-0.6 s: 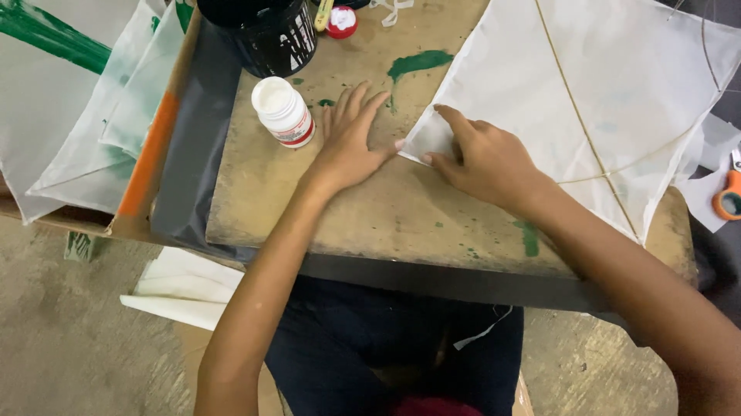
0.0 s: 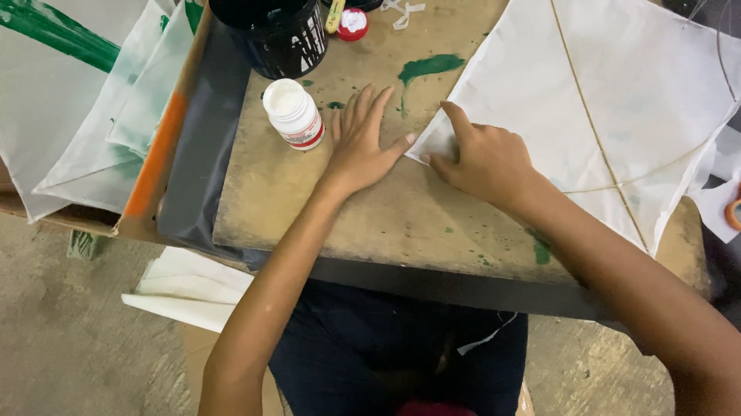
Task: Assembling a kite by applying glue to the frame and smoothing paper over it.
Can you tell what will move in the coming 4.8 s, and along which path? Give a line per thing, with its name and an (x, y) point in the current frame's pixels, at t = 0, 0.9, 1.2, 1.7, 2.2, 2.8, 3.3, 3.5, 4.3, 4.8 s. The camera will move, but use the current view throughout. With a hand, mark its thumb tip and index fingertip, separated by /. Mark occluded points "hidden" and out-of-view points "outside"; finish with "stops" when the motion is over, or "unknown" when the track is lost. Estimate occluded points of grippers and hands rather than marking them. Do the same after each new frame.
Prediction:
white paper kite with bamboo frame: (591, 95) (591, 95) (591, 95) (591, 95) (585, 116) (708, 15) outside (599, 46) (520, 141) (501, 134)
left hand: (413, 138)/(391, 87) (478, 209)/(481, 139) (522, 227)/(544, 184) (586, 249)/(608, 209) (557, 206)/(597, 200) unknown
right hand: (434, 162)/(446, 111) (517, 179)/(530, 127) (613, 215)/(631, 170) (673, 257)/(710, 209) (695, 316)/outside (696, 403)/outside (582, 201)/(661, 123) (531, 168)/(564, 81) (512, 148)/(528, 89) (505, 160)/(513, 105)

